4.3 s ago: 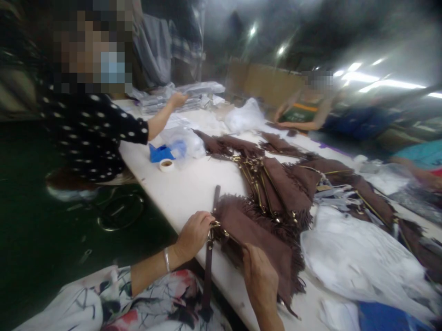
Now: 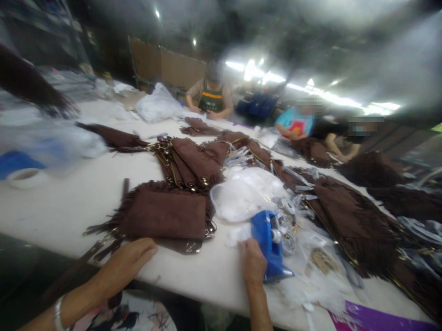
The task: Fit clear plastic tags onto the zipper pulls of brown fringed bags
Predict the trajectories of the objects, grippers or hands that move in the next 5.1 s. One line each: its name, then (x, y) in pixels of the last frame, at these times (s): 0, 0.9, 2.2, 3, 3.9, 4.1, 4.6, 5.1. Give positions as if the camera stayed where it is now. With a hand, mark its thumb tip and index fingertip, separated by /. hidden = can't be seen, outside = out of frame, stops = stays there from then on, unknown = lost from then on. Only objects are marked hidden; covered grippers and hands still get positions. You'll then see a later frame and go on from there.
clear plastic tag: hidden hidden (243, 250) (189, 259) (82, 267) (72, 268) (64, 268) (76, 261)
left hand: (157, 248)/(157, 257) (236, 248)/(243, 233) (233, 243)/(240, 233) (191, 256)/(187, 257) (66, 272)/(63, 283) (57, 273)/(57, 281) (53, 272)/(55, 280) (64, 266)/(64, 273)
right hand: (243, 241)/(245, 248) (241, 242)/(244, 249) (249, 248)/(249, 254) (202, 253)/(203, 258) (108, 241)/(115, 249) (99, 240)/(107, 251) (94, 239)/(100, 246) (95, 241)/(101, 251)

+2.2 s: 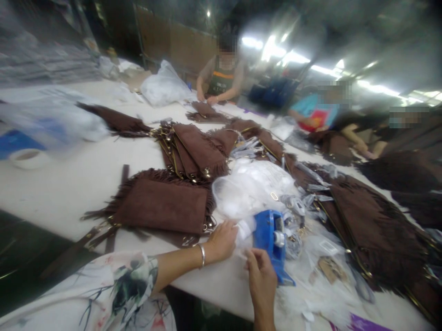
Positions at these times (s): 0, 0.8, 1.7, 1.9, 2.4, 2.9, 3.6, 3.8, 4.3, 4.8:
clear plastic tag: (242, 251) (182, 257) (73, 255) (63, 255) (54, 254) (66, 248) (86, 249) (90, 248) (101, 240) (103, 235)
left hand: (231, 242)/(240, 232) (183, 256)/(179, 255) (54, 260)/(53, 269) (46, 259)/(48, 266) (43, 258)/(46, 265) (53, 253)/(54, 259) (89, 240)/(87, 250) (93, 236)/(94, 245) (99, 230)/(106, 230) (107, 224)/(105, 227)
right hand: (249, 251)/(248, 256) (196, 253)/(197, 257) (99, 231)/(109, 237) (90, 228)/(100, 239) (84, 228)/(92, 235) (85, 230)/(92, 239) (96, 238)/(102, 248) (102, 234)/(105, 246) (111, 228)/(115, 237) (108, 229)/(113, 232)

